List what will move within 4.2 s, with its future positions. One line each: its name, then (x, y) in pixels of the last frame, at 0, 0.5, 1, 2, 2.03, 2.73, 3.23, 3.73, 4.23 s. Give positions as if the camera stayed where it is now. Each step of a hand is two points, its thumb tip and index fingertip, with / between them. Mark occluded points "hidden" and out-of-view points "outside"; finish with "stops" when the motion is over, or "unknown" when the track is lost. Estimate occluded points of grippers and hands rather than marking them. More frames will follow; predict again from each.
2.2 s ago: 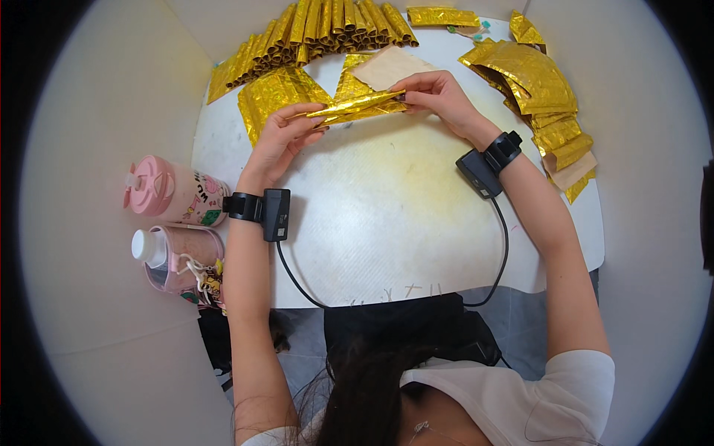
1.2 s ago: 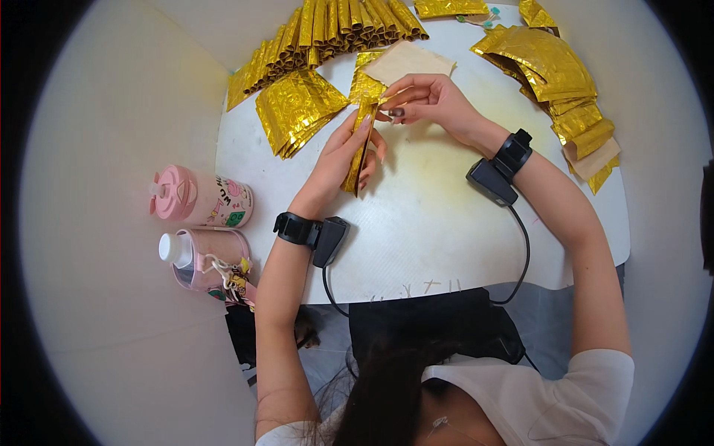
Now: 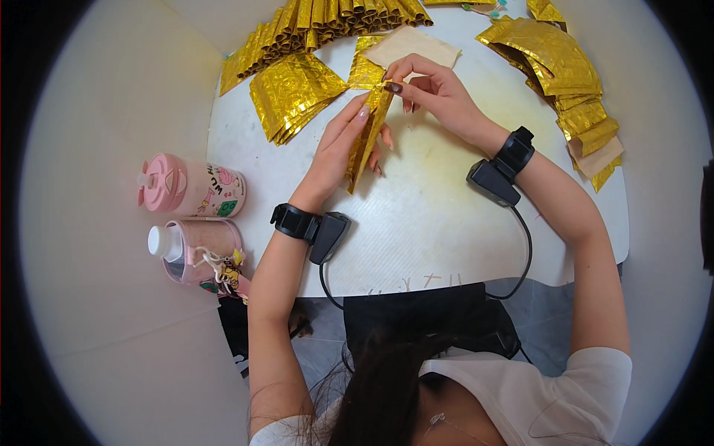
gold foil paper tube: (369, 134) (370, 130) (372, 130) (378, 135) (379, 134) (388, 129) (382, 124) (396, 129) (399, 124)
left hand: (364, 109)/(383, 96) (363, 110)/(382, 95) (366, 107)/(385, 97) (377, 111)/(383, 90) (378, 111)/(383, 90) (385, 107)/(390, 91) (384, 111)/(393, 95) (394, 135)/(394, 95) (401, 136)/(392, 92)
right hand: (397, 91)/(395, 89) (398, 89)/(397, 88) (397, 88)/(398, 89) (398, 87)/(398, 91) (398, 86)/(398, 90) (396, 89)/(394, 90) (400, 76)/(394, 78) stops

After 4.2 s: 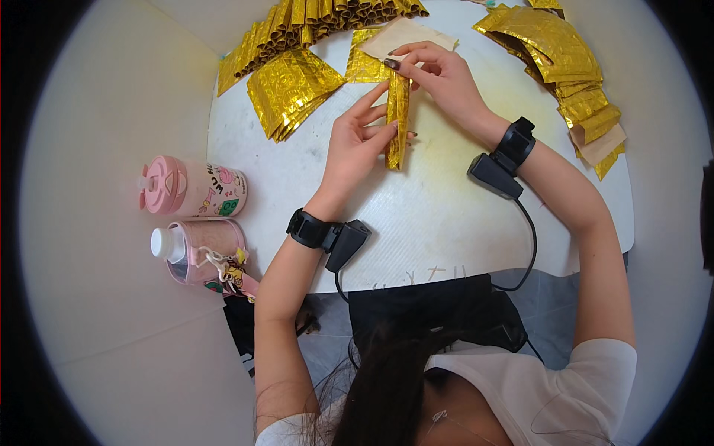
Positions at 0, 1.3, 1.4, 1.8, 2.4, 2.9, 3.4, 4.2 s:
gold foil paper tube: (397, 116) (389, 77) (386, 79) (397, 79) (393, 76) (389, 68) (370, 70) (364, 73)
left hand: (400, 127)/(389, 84) (359, 95)/(348, 109) (356, 95)/(345, 108) (387, 118)/(372, 113) (377, 113)/(355, 114) (363, 105)/(348, 103) (332, 89)/(325, 99) (326, 87)/(310, 90)
right hand: (401, 67)/(399, 73) (424, 44)/(421, 50) (423, 46)/(418, 51) (431, 40)/(424, 48) (431, 40)/(429, 49) (436, 37)/(432, 46) (419, 48)/(417, 54) (418, 56)/(414, 60)

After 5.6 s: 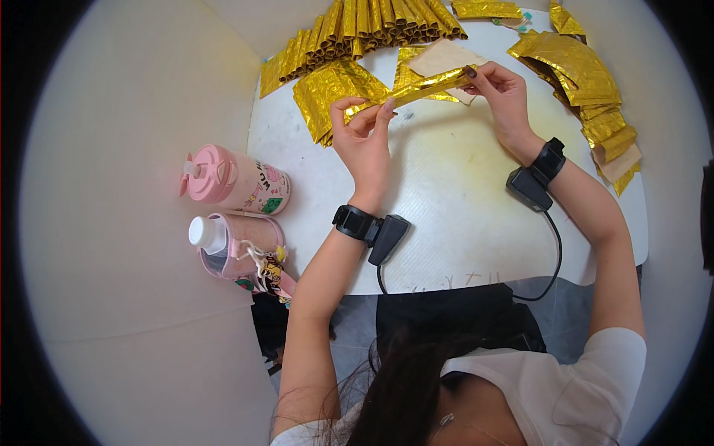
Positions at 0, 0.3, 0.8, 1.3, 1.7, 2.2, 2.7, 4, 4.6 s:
gold foil paper tube: (413, 91) (412, 89) (419, 89) (413, 101) (420, 106) (417, 109) (414, 109) hidden hidden
left hand: (390, 103)/(365, 103) (382, 102)/(362, 104) (383, 101)/(354, 98) (367, 98)/(347, 90) (413, 111)/(411, 102) (407, 109)/(409, 102) (401, 103)/(409, 103) (454, 63)/(456, 82) (442, 59)/(445, 76)
right hand: (470, 73)/(465, 76) (467, 74)/(463, 76) (469, 73)/(462, 79) (462, 79)/(457, 85) (454, 86)/(449, 94) (450, 86)/(450, 94) (443, 102)/(432, 88) (287, 371)/(266, 371) (280, 379)/(253, 373)

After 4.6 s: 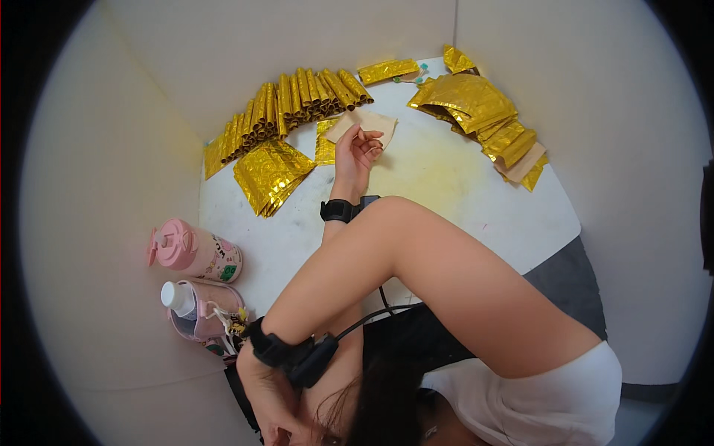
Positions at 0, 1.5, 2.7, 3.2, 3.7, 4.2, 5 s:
gold foil paper sheet with tan back: (271, 175) (271, 175) (271, 175) (271, 175) (264, 180) (276, 186) (338, 158)
left hand: (355, 124)/(359, 138) (339, 125)/(345, 132) (383, 128)/(387, 142) (355, 126)/(364, 138) (389, 131)/(392, 146) (373, 149)/(375, 141) (302, 154)/(315, 149)
right hand: (264, 405)/(239, 410) (342, 350)/(296, 319) (230, 340)/(198, 320) (268, 302)/(251, 302) (283, 195)/(266, 193) (278, 190)/(274, 189) (371, 138)/(362, 138)

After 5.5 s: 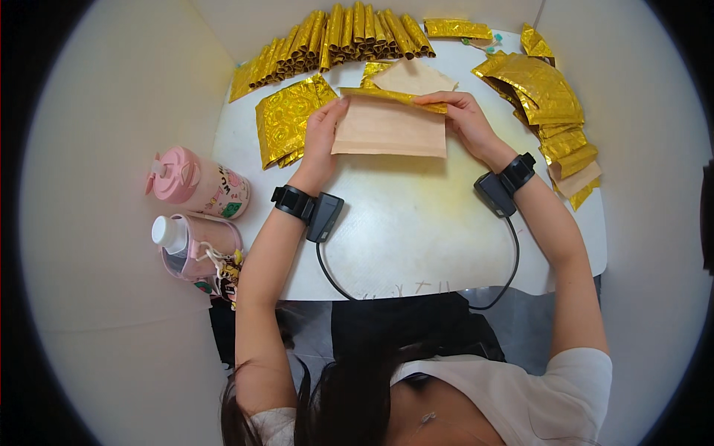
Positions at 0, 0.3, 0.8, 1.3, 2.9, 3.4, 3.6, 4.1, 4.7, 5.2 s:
gold foil paper sheet with tan back: (390, 123) (385, 129) (401, 138) (389, 107) (385, 157) (386, 162) (391, 162) (395, 165) (387, 138) (383, 126)
left hand: (344, 101)/(356, 104) (337, 96)/(344, 97) (371, 116)/(371, 111) (357, 109)/(355, 103) (372, 117)/(377, 115) (369, 117)/(377, 111) (369, 115)/(380, 116) (371, 127)/(386, 124) (372, 120)/(371, 103) (367, 121)/(359, 91)
right hand: (435, 108)/(420, 99) (426, 122)/(410, 115) (426, 111)/(415, 87) (430, 121)/(418, 99) (417, 124)/(404, 113) (418, 124)/(406, 118) (415, 127)/(403, 115) (418, 130)/(401, 124) (405, 175)/(381, 163) (415, 161)/(402, 157)

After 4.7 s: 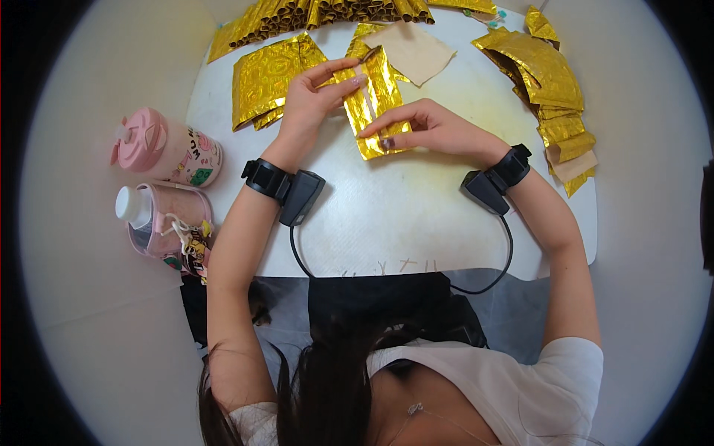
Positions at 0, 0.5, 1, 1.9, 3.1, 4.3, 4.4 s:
gold foil paper sheet with tan back: (374, 103) (369, 89) (372, 86) (373, 90) (368, 73) (394, 68) (395, 69)
left hand: (359, 81)/(358, 64) (353, 82)/(346, 51) (355, 84)/(346, 54) (361, 92)/(349, 49) (361, 88)/(333, 43) (365, 92)/(351, 59) (366, 91)/(352, 58)
right hand: (392, 143)/(366, 128) (403, 129)/(389, 124) (413, 114)/(405, 112) (397, 138)/(380, 125) (406, 108)/(409, 102) (430, 63)/(431, 55) (427, 62)/(427, 54)

